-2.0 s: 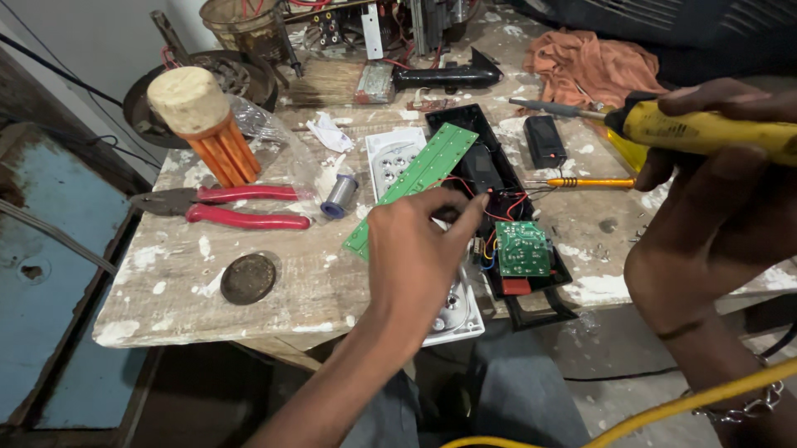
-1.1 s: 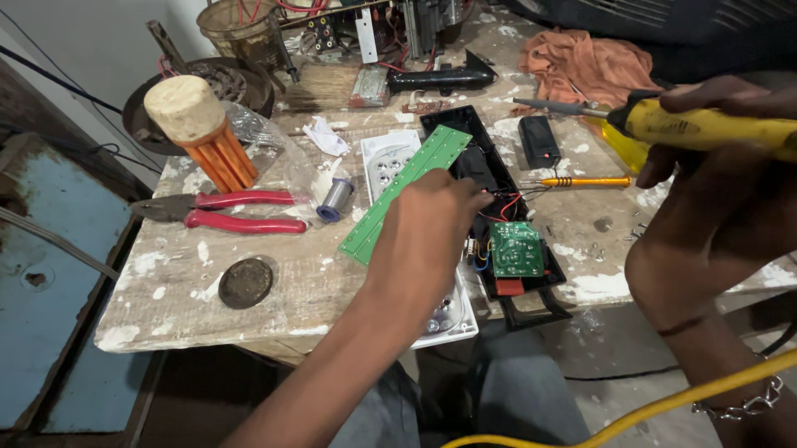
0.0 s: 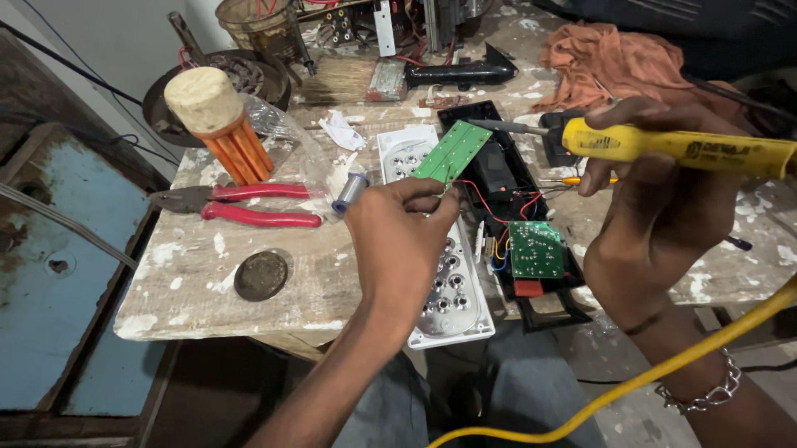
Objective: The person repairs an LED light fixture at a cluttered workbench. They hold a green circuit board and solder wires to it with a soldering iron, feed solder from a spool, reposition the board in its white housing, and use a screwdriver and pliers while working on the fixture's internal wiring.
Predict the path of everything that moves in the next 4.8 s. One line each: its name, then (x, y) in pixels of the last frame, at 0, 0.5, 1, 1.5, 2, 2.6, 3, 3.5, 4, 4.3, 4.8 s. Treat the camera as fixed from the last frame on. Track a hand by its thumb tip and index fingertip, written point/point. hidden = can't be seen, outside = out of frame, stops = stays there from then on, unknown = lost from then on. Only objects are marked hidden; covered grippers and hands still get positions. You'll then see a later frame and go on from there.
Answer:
yellow soldering iron: (629, 143) (613, 135) (601, 141) (598, 150) (599, 159) (585, 172) (583, 172) (594, 182) (595, 214) (605, 238) (612, 250)
long green LED circuit board: (426, 183) (426, 182) (425, 186) (428, 190) (433, 193) (437, 201) (439, 199) (439, 201) (440, 202) (437, 202) (432, 203)
left hand: (453, 186)/(438, 178) (458, 185)/(449, 191) (447, 208)/(436, 203) (435, 207)/(428, 202) (429, 211)/(421, 207) (436, 211)/(427, 205) (440, 216)/(437, 202) (440, 225)/(432, 213) (443, 225)/(436, 221) (445, 227)/(432, 223) (437, 226)/(427, 219)
right hand: (647, 149)/(644, 136) (633, 145)/(632, 128) (616, 150)/(620, 128) (612, 163)/(613, 138) (614, 167)/(616, 143) (599, 190)/(602, 157) (597, 188)/(605, 158) (611, 202)/(617, 162) (620, 238)/(625, 196) (644, 269)/(637, 215) (649, 276)/(657, 227)

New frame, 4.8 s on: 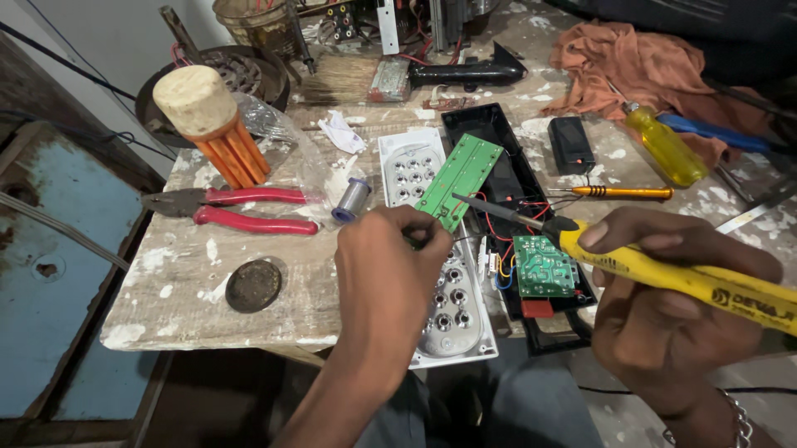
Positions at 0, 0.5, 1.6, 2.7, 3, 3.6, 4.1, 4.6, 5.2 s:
yellow soldering iron: (625, 261) (615, 264) (599, 266) (601, 267) (600, 267) (603, 268) (597, 270) (595, 266) (617, 261)
right hand: (666, 292)/(674, 239) (643, 286)/(649, 239) (625, 278)/(620, 233) (632, 281)/(616, 234) (628, 281)/(616, 234) (629, 283)/(615, 235) (624, 276)/(612, 237) (623, 268)/(610, 234) (641, 263)/(642, 224)

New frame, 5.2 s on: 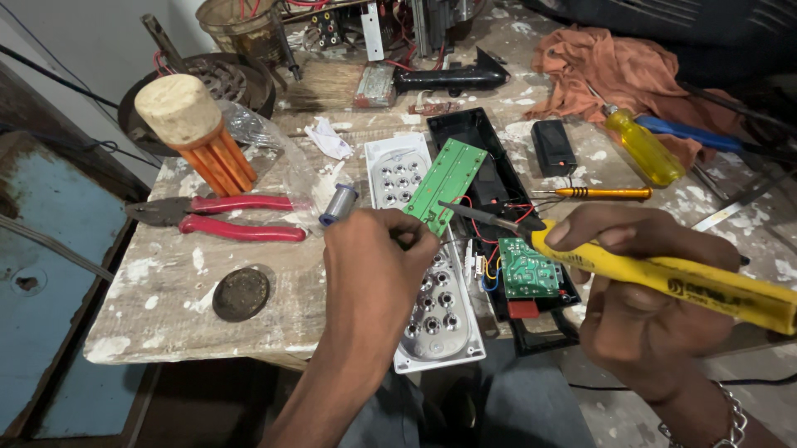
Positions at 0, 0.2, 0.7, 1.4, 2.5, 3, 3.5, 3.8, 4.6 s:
yellow soldering iron: (600, 260) (603, 257) (591, 269) (594, 270) (592, 269) (590, 270) (615, 272) (579, 282) (569, 270)
right hand: (623, 262)/(623, 224) (631, 268)/(634, 223) (613, 285)/(613, 239) (617, 286)/(617, 237) (622, 283)/(622, 242) (617, 279)/(619, 241) (629, 285)/(648, 257) (568, 287)/(603, 268) (570, 280)/(590, 258)

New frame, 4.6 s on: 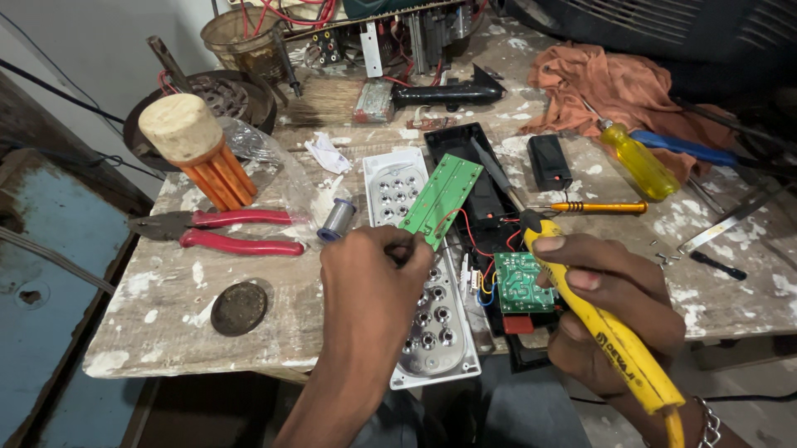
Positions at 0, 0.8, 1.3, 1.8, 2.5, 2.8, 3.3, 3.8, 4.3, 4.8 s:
yellow soldering iron: (565, 284) (548, 260) (407, 257) (256, 307) (167, 298) (144, 302) (155, 286) (178, 286) (180, 290) (146, 302)
left hand: (420, 238)/(411, 240) (387, 229)/(377, 218) (335, 269)/(348, 266) (307, 357)/(311, 314) (207, 345)/(199, 323) (189, 330)/(177, 319) (197, 312)/(187, 307) (223, 308)/(209, 313) (222, 314)/(199, 308) (244, 309)/(220, 293)
right hand: (566, 295)/(585, 272) (543, 260)/(569, 240) (442, 273)/(398, 249) (327, 328)/(266, 305) (319, 348)/(259, 327) (309, 332)/(276, 300) (319, 321)/(297, 283) (321, 330)/(299, 290) (326, 335)/(305, 295) (341, 326)/(323, 300)

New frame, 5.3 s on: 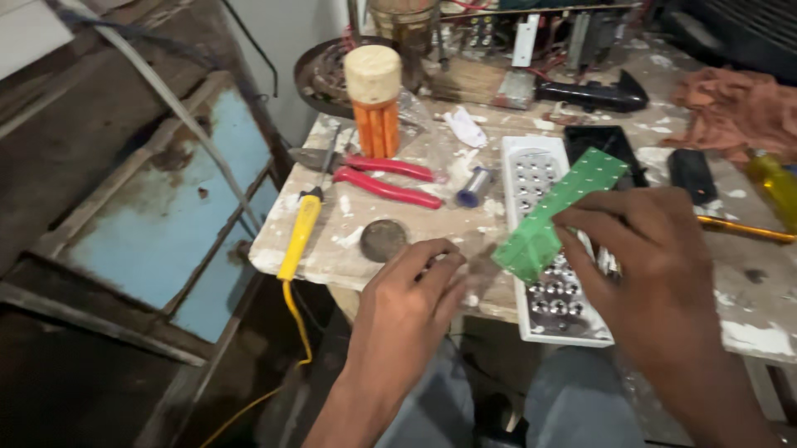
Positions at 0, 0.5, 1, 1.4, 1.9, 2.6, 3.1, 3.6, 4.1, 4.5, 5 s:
long green LED circuit board: (557, 212) (557, 212) (565, 216) (572, 211) (579, 201) (569, 201) (562, 223) (543, 236) (533, 249) (533, 260) (534, 250)
left hand: (466, 288)/(458, 260) (549, 306)/(507, 202) (533, 281)/(506, 200) (532, 282)/(515, 208) (529, 275)/(515, 218) (528, 272)/(520, 217) (546, 292)/(507, 231) (556, 305)/(502, 246) (564, 305)/(507, 254) (550, 367)/(505, 265) (513, 351)/(515, 261)
right hand: (570, 241)/(569, 219) (682, 254)/(690, 231) (630, 213)/(637, 181) (629, 212)/(639, 181) (613, 216)/(634, 171) (608, 205)/(630, 150) (587, 202)/(596, 161) (551, 199)/(551, 169) (527, 199)/(528, 182) (526, 202)/(528, 185) (529, 193)/(532, 180)

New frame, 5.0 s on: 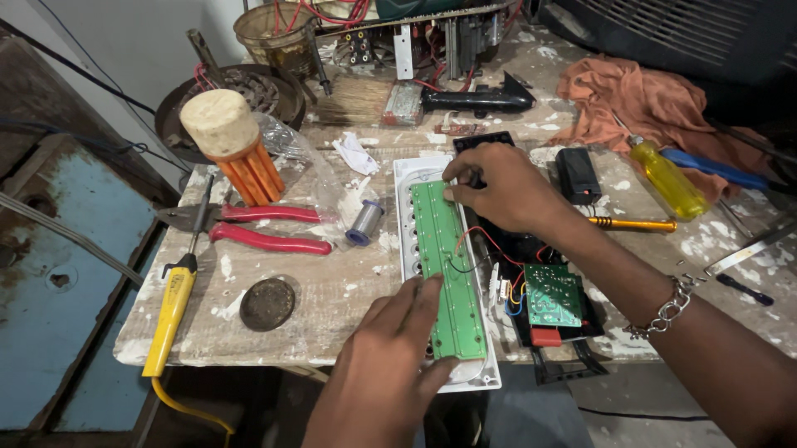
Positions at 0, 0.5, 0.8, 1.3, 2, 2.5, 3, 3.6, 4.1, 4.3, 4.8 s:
long green LED circuit board: (446, 264) (448, 256) (446, 254) (439, 257) (433, 254) stops
left hand: (449, 365)/(437, 273) (450, 361)/(442, 296) (447, 356)/(439, 297) (437, 359)/(431, 298) (432, 354)/(431, 296) (414, 344)/(415, 294) (431, 356)/(433, 303) (428, 356)/(435, 322) (416, 351)/(427, 321) (408, 352)/(428, 321) (409, 347)/(426, 329)
right hand: (449, 196)/(451, 181) (450, 188)/(453, 173) (452, 189)/(455, 174) (445, 191)/(449, 178) (439, 189)/(441, 173) stops

